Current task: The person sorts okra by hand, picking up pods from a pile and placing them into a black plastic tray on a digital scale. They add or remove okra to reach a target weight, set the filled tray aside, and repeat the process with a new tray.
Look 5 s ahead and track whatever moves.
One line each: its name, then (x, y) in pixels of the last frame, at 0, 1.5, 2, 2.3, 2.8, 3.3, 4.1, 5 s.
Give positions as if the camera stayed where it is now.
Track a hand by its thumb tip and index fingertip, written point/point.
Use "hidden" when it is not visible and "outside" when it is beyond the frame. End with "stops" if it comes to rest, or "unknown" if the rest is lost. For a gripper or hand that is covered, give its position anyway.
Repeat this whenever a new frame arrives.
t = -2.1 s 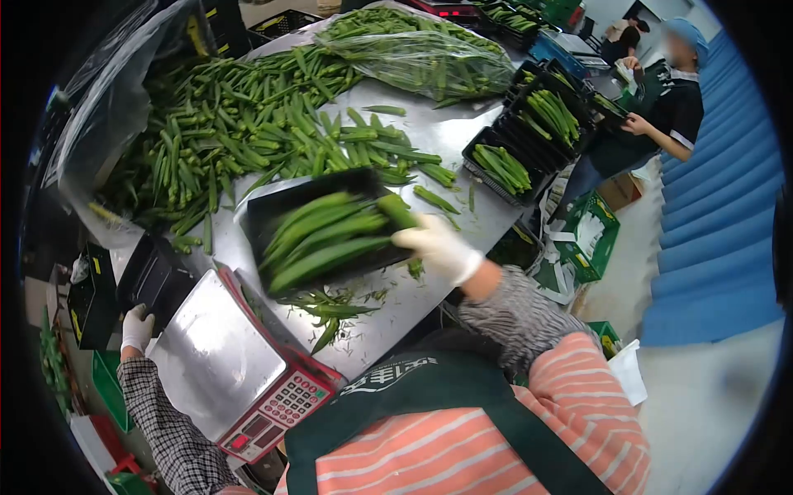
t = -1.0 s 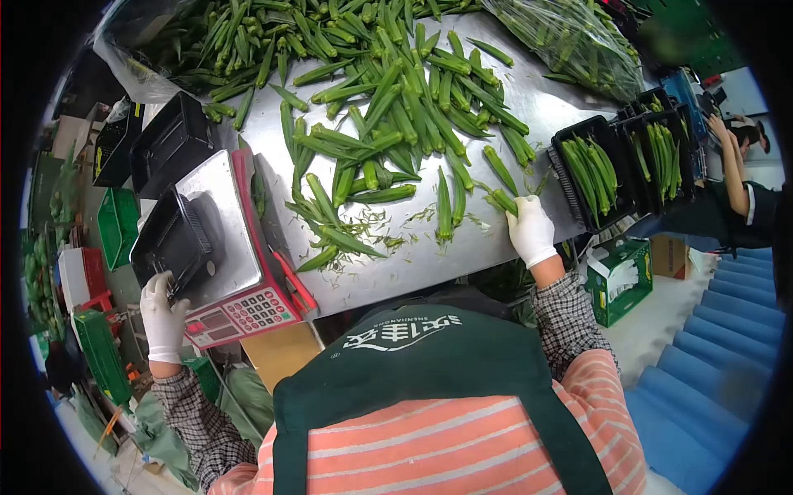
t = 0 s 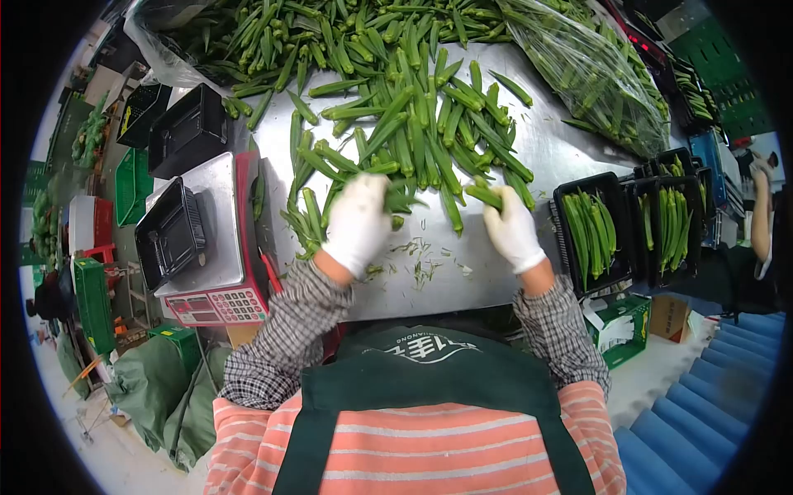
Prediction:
bunch of okra pods: (394, 200) (262, 132) (266, 158) (239, 161) (82, 302) (81, 292) (156, 237) (174, 225)
bunch of okra pods: hidden hidden (447, 177) (446, 172) (161, 215) (123, 282) (123, 282) hidden
left hand: (380, 208)/(386, 187) (262, 119)/(266, 112) (241, 146)/(250, 136) (210, 154)/(227, 136) (70, 317)/(67, 294) (70, 294)/(69, 278) (139, 257)/(133, 229) (153, 243)/(148, 241)
right hand: (490, 205)/(492, 193) (420, 164)/(426, 121) (446, 177)/(436, 155) (455, 182)/(437, 158) (180, 223)/(171, 202) (118, 272)/(109, 244) (193, 210)/(192, 195) (166, 266)/(171, 258)

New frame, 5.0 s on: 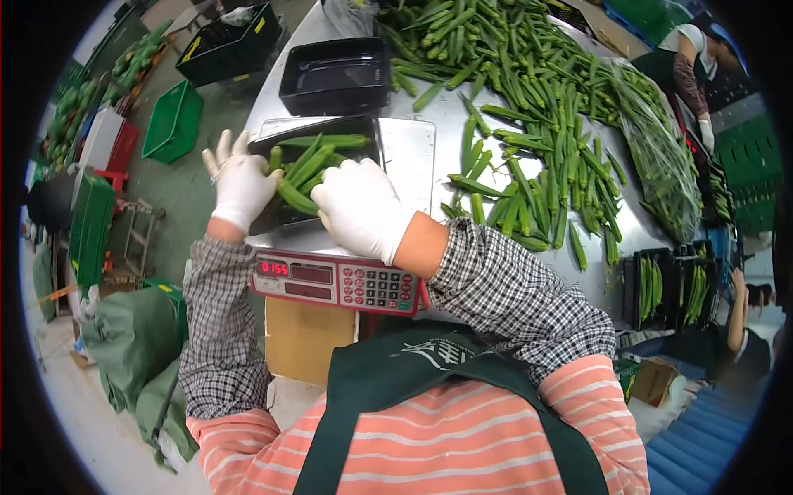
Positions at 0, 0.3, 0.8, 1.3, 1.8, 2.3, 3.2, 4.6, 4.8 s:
black plastic tray: (316, 173) (322, 175) (315, 176) (315, 176) (314, 178) (316, 181) (291, 183) (660, 291) (659, 290)
black plastic tray: (335, 74) (335, 74) (335, 74) (335, 74) (335, 74) (335, 74) (335, 74) (351, 77) (345, 77)
okra pod: hidden hidden (397, 135) (313, 213) (313, 213) (313, 213) (313, 213) hidden hidden
left hand: (275, 176)/(263, 170) (263, 168)/(279, 145) (210, 176)/(209, 156) (223, 175)/(221, 153) (270, 185)/(278, 165) (295, 161)/(294, 143) (216, 179)/(212, 161) (338, 85)/(339, 75) (325, 81)/(322, 69)
right hand: (325, 211)/(335, 204) (420, 170)/(414, 163) (427, 160)/(413, 138) (406, 148)/(403, 136) (374, 179)/(366, 166) (347, 144)/(339, 129) (387, 165)/(390, 143) (657, 323)/(652, 327) (661, 323)/(649, 324)

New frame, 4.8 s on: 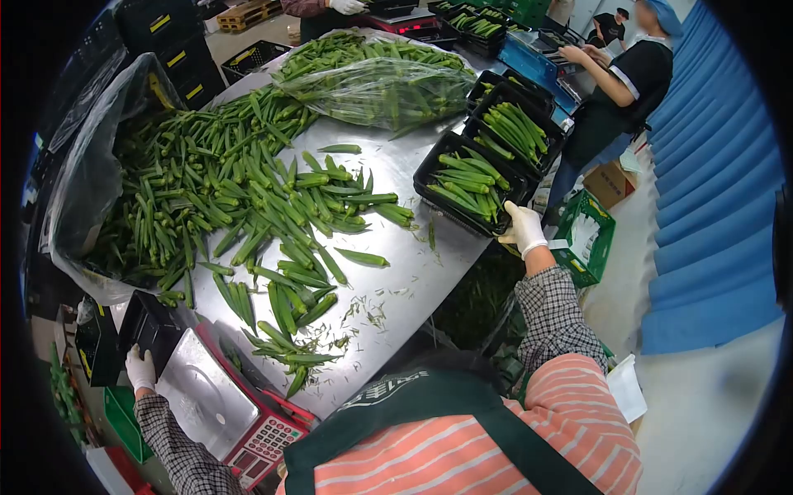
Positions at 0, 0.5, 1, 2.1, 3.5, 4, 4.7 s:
black plastic tray: (151, 328) (147, 330) (180, 410) (184, 420) stops
bunch of okra pods: hidden hidden (289, 298) (293, 266) (291, 275) (174, 353) (181, 431)
left hand: (143, 351)/(136, 345) (142, 356)/(134, 347) (209, 443)/(199, 431) (248, 294)/(229, 291) (284, 276)/(276, 264) (178, 364)/(162, 352) (181, 479)/(177, 466)
right hand: (506, 200)/(501, 211) (529, 203)/(527, 209) (364, 257)/(358, 243) (304, 264)/(301, 247) (289, 275)/(273, 255) (189, 362)/(162, 339) (155, 374)/(142, 367)

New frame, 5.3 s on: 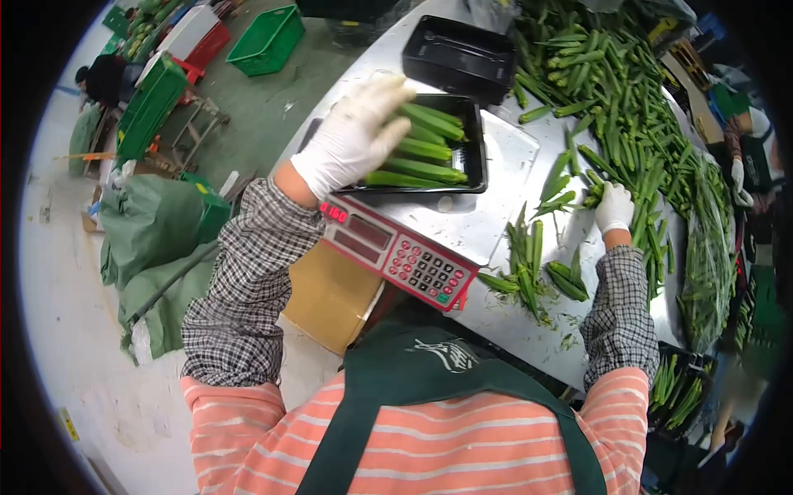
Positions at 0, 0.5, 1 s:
okra pod: (595, 189) (523, 119) (417, 158)
left hand: (400, 124)/(411, 89) (347, 95)/(344, 70) (282, 66)/(282, 48)
right hand: (605, 201)/(608, 188) (534, 144)/(530, 118) (521, 134)/(529, 123)

